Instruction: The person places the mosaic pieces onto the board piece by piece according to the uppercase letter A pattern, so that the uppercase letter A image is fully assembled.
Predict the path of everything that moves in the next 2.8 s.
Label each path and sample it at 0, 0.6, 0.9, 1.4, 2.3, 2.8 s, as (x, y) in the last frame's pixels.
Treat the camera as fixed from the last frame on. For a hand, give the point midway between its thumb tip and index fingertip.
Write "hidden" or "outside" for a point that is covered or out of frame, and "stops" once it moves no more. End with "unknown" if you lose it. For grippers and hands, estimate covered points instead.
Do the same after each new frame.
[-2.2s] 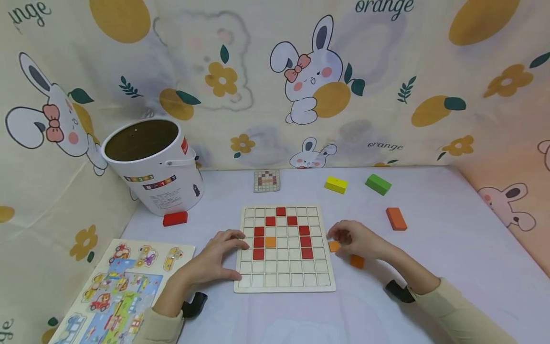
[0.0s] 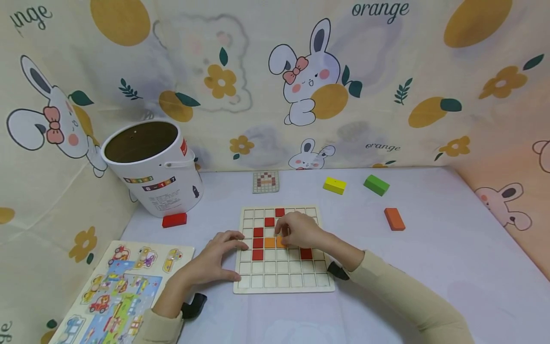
orange square mosaic tile: (355, 261) (355, 261) (354, 261) (355, 262) (294, 240) (293, 243)
right hand: (284, 240) (337, 248) (357, 258) (358, 262) (298, 236) (296, 241)

